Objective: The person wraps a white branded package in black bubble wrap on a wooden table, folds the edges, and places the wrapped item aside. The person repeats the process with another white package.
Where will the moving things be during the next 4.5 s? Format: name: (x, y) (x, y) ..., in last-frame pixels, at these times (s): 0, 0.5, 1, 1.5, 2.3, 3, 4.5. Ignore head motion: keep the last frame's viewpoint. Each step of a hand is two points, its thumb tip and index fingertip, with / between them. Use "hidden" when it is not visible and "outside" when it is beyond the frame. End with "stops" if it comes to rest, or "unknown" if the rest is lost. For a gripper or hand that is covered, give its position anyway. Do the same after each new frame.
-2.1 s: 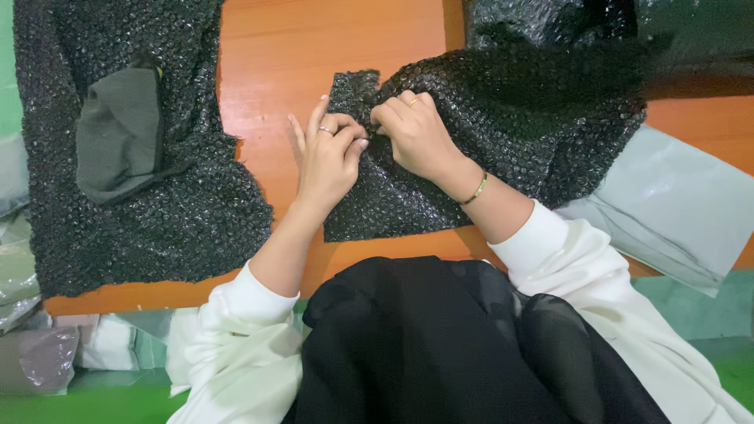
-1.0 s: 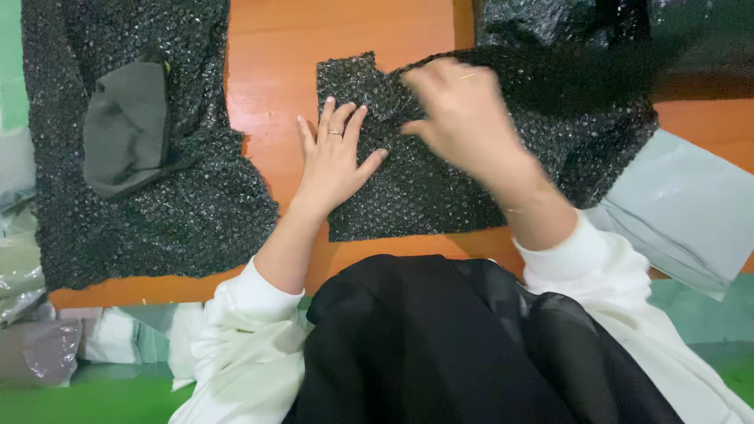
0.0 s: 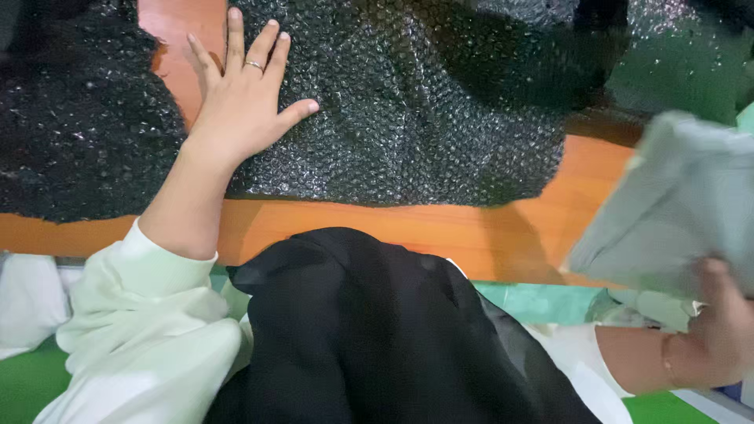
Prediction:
black bubble wrap sheet: (395, 100) (387, 110) (389, 113) (384, 108) (395, 93) (432, 96) (385, 93)
pale grey scarf in clear plastic bag: (672, 206) (377, 112) (388, 103) (386, 109) (384, 96) (429, 53) hidden
left hand: (314, 106)/(280, 36) (304, 106)/(277, 33) (267, 88)/(241, 24) (233, 66)/(182, 7) (236, 48)/outside (367, 126)/(361, 68) (364, 164)/(369, 102)
right hand: (677, 257)/(698, 249) (421, 115)/(432, 96) (426, 112)/(468, 77) (415, 124)/(445, 90) (384, 120)/(423, 67) (387, 125)/(398, 73) (355, 113)/(373, 76)

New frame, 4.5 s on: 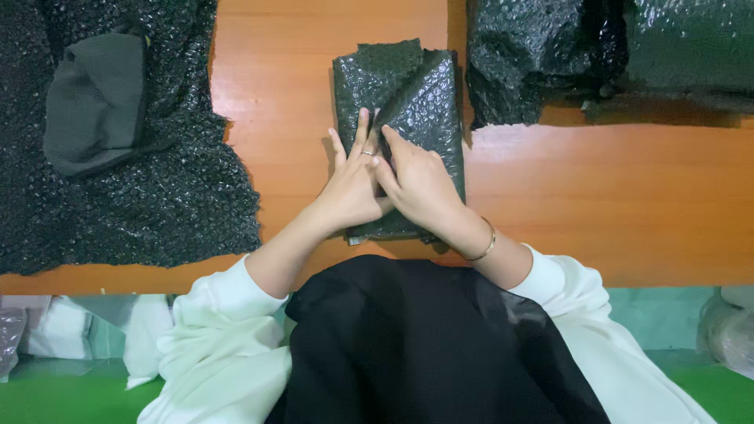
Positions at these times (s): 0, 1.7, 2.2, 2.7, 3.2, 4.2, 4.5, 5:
black bubble wrap sheet: (398, 139) (407, 151) (574, 4) (555, 6) outside stops
left hand: (393, 200)/(390, 146) (307, 118)/(301, 91) unknown
right hand: (376, 160)/(387, 126) (496, 180)/(479, 156) (632, 26)/(615, 10) (623, 28)/(600, 8) (552, 88)/(568, 82) (330, 187)/(315, 171) (237, 319)/(199, 329) (259, 326)/(200, 317)

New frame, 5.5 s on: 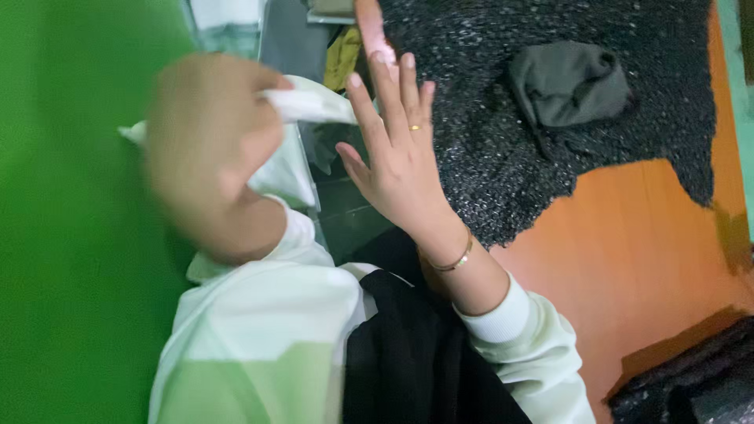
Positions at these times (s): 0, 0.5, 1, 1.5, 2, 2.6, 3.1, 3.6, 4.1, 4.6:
white Azhari Scarves package: (265, 112) (565, 195) (643, 349) (625, 333) (629, 333) (629, 333) (629, 333) (629, 333) (613, 332) (736, 374)
left hand: (284, 132)/(292, 95) (473, 157)/(479, 128) (669, 278)/(725, 255) (607, 315)/(656, 300) (617, 319)/(655, 297) (607, 317)/(651, 302) (620, 261)/(643, 223) (606, 316)/(655, 307) (620, 235)/(612, 220) (695, 234)/(696, 228)
right hand: (347, 148)/(354, 80) (642, 243)/(670, 236) (724, 389)/outside (628, 328)/(668, 319) (629, 328)/(668, 317) (620, 320)/(667, 312) (658, 351)/(703, 369) (610, 322)/(665, 311) (668, 368)/(692, 380) outside

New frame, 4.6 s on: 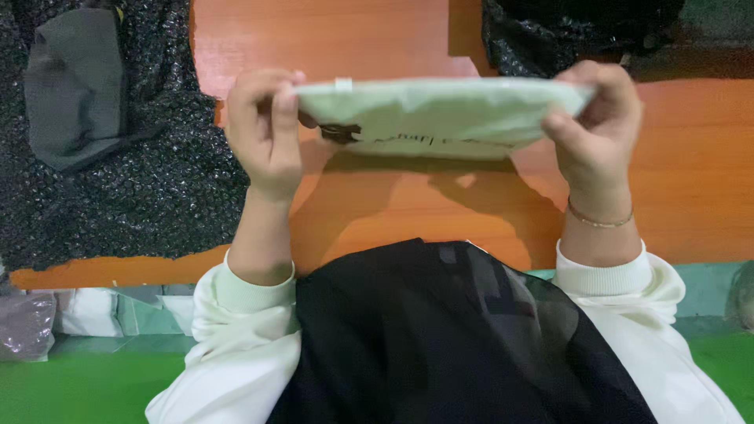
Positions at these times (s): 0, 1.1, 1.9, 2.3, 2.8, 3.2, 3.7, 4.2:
white Azhari Scarves package: (436, 115) (421, 132) (441, 128) stops
left hand: (288, 96)/(286, 88) (410, 125)/(391, 72) (356, 94)/(329, 54) (411, 130)/(409, 85) (374, 97)/(359, 57) (432, 142)/(439, 94) (334, 84)/(316, 50) (411, 112)/(418, 73)
right hand: (546, 117)/(566, 88) (419, 117)/(423, 70) (482, 90)/(501, 65) (422, 124)/(427, 80) (460, 98)/(486, 46) (428, 134)/(429, 85) (440, 107)/(473, 53) (413, 106)/(419, 53)

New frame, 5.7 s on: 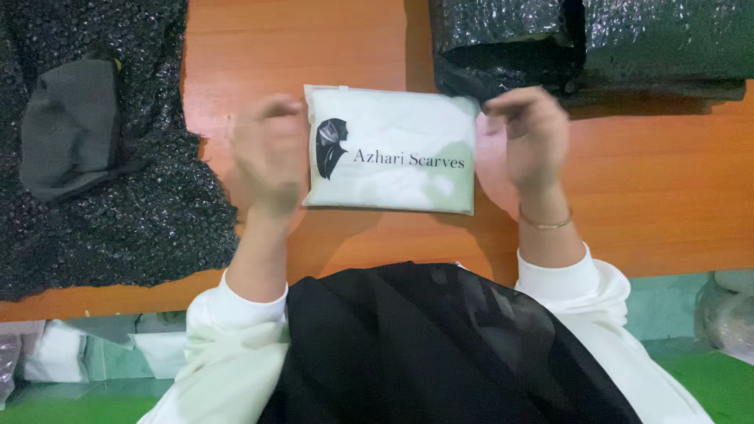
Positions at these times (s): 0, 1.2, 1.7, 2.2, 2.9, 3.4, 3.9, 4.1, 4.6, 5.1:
left hand: (292, 119)/(285, 95) (381, 157)/(365, 118) (387, 160)/(380, 115) (384, 157)/(358, 115) (392, 157)/(393, 122) (390, 158)/(388, 124) (355, 136)/(341, 105) (335, 115)/(310, 81) (386, 154)/(388, 118) (341, 122)/(326, 97)
right hand: (552, 111)/(498, 105) (398, 157)/(412, 112) (395, 158)/(408, 111) (400, 154)/(406, 113) (397, 151)/(398, 114) (399, 151)/(397, 115) (418, 143)/(436, 103) (420, 135)/(451, 85) (389, 163)/(394, 122) (425, 137)/(444, 98)

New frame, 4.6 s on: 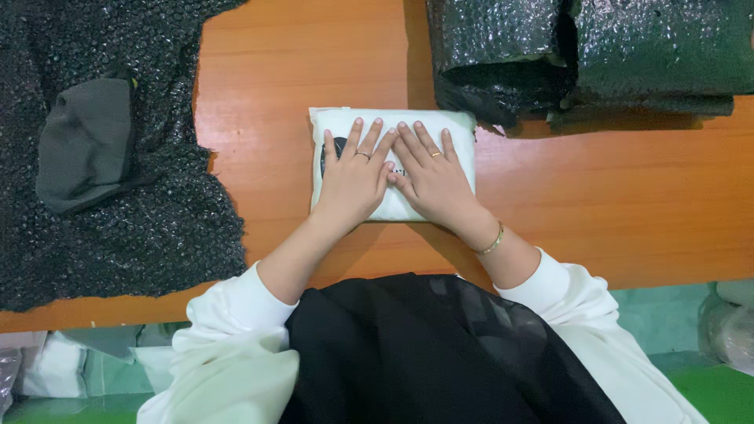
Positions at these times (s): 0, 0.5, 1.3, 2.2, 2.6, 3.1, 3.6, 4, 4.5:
left hand: (389, 165)/(391, 131) (346, 135)/(332, 111) (392, 175)/(396, 140) (387, 167)/(380, 127) (388, 165)/(382, 127) (384, 162)/(375, 125) stops
right hand: (392, 174)/(396, 136) (427, 150)/(445, 114) (394, 172)/(401, 132) (398, 171)/(411, 128) (398, 167)/(410, 124) (403, 160)/(416, 117) (407, 157)/(411, 116) (405, 166)/(409, 128) (409, 153)/(421, 111)

